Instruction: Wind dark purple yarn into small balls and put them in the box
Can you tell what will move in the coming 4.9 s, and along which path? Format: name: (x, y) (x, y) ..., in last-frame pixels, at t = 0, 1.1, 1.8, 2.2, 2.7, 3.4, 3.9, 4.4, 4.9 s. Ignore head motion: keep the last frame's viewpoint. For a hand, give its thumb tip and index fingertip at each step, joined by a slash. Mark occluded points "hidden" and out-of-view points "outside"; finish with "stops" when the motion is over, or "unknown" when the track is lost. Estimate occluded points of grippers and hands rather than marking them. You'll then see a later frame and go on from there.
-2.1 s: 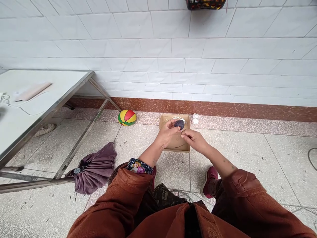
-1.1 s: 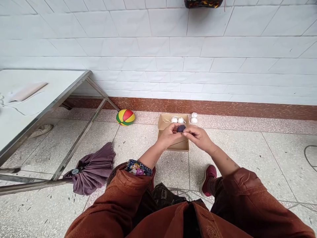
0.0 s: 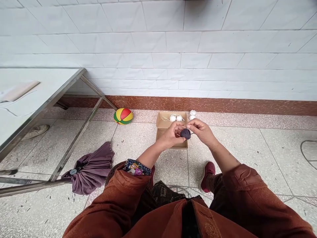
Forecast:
dark purple yarn ball: (185, 134) (186, 133) (186, 135) (184, 131) (183, 134) (175, 123) (180, 128) (187, 133) (182, 130)
left hand: (186, 140)/(184, 126) (185, 136)/(187, 124) (185, 138)/(187, 125) (181, 134)/(186, 125) (185, 138)/(185, 124) (175, 127)/(176, 117) (182, 133)/(182, 124) (186, 138)/(189, 124) (181, 133)/(185, 126)
right hand: (187, 126)/(187, 128) (187, 126)/(187, 130) (187, 130)/(187, 132) (186, 128)/(188, 132) (186, 134)/(186, 135) (185, 131)/(186, 136) (187, 134)/(187, 135) (188, 126)/(189, 129) (185, 138)/(185, 139)

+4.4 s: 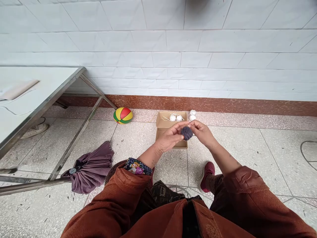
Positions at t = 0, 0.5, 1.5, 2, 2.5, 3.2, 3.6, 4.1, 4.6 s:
dark purple yarn ball: (186, 133) (181, 130) (179, 129) (187, 139) (178, 129) (188, 138) (183, 131) (181, 130) (184, 134)
left hand: (185, 137)/(189, 124) (181, 133)/(184, 126) (180, 130)/(181, 125) (184, 141)/(190, 126) (180, 130)/(181, 125) (187, 141)/(189, 128) (182, 133)/(184, 127) (182, 131)/(183, 127) (189, 138)/(186, 133)
right hand: (188, 126)/(189, 129) (185, 137)/(184, 139) (184, 136)/(185, 137) (186, 130)/(187, 133) (185, 138)/(184, 139) (187, 129)/(188, 133) (187, 131)/(189, 134) (188, 136)/(187, 137) (187, 133)/(185, 135)

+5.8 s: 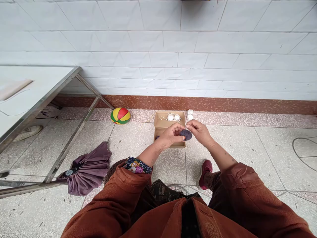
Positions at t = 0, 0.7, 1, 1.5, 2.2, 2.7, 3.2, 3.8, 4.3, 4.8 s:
dark purple yarn ball: (186, 135) (184, 135) (178, 126) (190, 133) (199, 136) (186, 134) (185, 144) (173, 144) (179, 159) (177, 162)
left hand: (185, 138)/(184, 130) (185, 140)/(182, 132) (179, 128)/(176, 123) (189, 137)/(187, 127) (201, 141)/(198, 130) (187, 136)/(183, 129) (183, 149)/(184, 136) (173, 147)/(171, 135) (181, 166)/(178, 142) (176, 166)/(171, 150)
right hand: (186, 126)/(186, 129) (185, 128)/(186, 131) (180, 137)/(181, 140) (190, 127)/(190, 130) (200, 129)/(199, 132) (189, 144)/(187, 146) (186, 135)/(186, 137) (174, 154)/(174, 156) (177, 151)/(177, 153) (182, 167)/(182, 170)

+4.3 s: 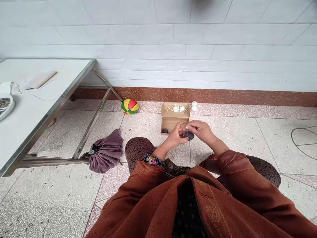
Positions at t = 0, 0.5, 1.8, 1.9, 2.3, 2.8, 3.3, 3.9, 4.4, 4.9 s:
dark purple yarn ball: (188, 136) (187, 136) (188, 136) (190, 140) (183, 134) (189, 135) (193, 139) (195, 146) (187, 141) (191, 141)
left hand: (189, 140)/(186, 122) (187, 137)/(181, 127) (191, 142)/(184, 125) (192, 144)/(188, 126) (186, 136)/(179, 125) (189, 139)/(185, 124) (194, 144)/(190, 126) (197, 151)/(193, 131) (190, 145)/(188, 136) (191, 145)/(190, 135)
right hand: (187, 128)/(186, 130) (190, 141)/(190, 143) (189, 136)/(187, 138) (189, 133)/(189, 135) (190, 144)/(188, 145) (192, 136)/(191, 139) (194, 132)/(193, 134) (195, 139)/(193, 140) (194, 149)/(192, 150) (195, 145)/(194, 147)

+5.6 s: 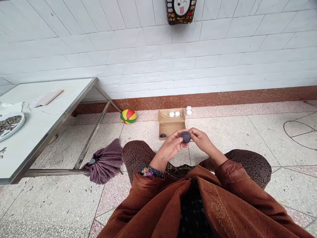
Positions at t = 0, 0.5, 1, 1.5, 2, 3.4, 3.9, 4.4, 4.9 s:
dark purple yarn ball: (185, 137) (180, 135) (189, 141) (180, 137) (189, 141) (182, 140) (178, 135) (186, 141) (179, 140)
left hand: (184, 138)/(187, 131) (185, 139)/(180, 131) (191, 148)/(187, 138) (184, 140)/(177, 134) (190, 149)/(186, 140) (186, 145)/(181, 136) (181, 140)/(174, 134) (187, 148)/(182, 137) (182, 145)/(176, 137)
right hand: (188, 133)/(188, 137) (184, 144)/(184, 147) (189, 134)/(190, 137) (184, 145)/(184, 147) (190, 134)/(189, 137) (187, 142)/(186, 144) (183, 146)/(181, 149) (185, 133)/(185, 136) (181, 139)/(180, 141)

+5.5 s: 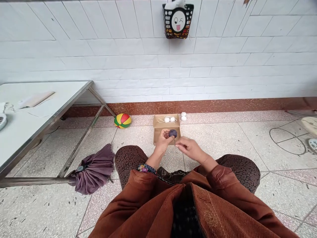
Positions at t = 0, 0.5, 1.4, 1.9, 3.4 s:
dark purple yarn ball: (172, 134) (179, 134) (177, 139) (186, 147) (180, 143)
left hand: (175, 136)/(169, 131) (180, 138)/(175, 132) (180, 143)/(173, 136) (189, 151)/(183, 144) (181, 147)/(178, 140)
right hand: (176, 146)/(175, 147) (179, 143)/(179, 146) (180, 153)/(179, 156) (186, 138)/(184, 140) (183, 145)/(183, 149)

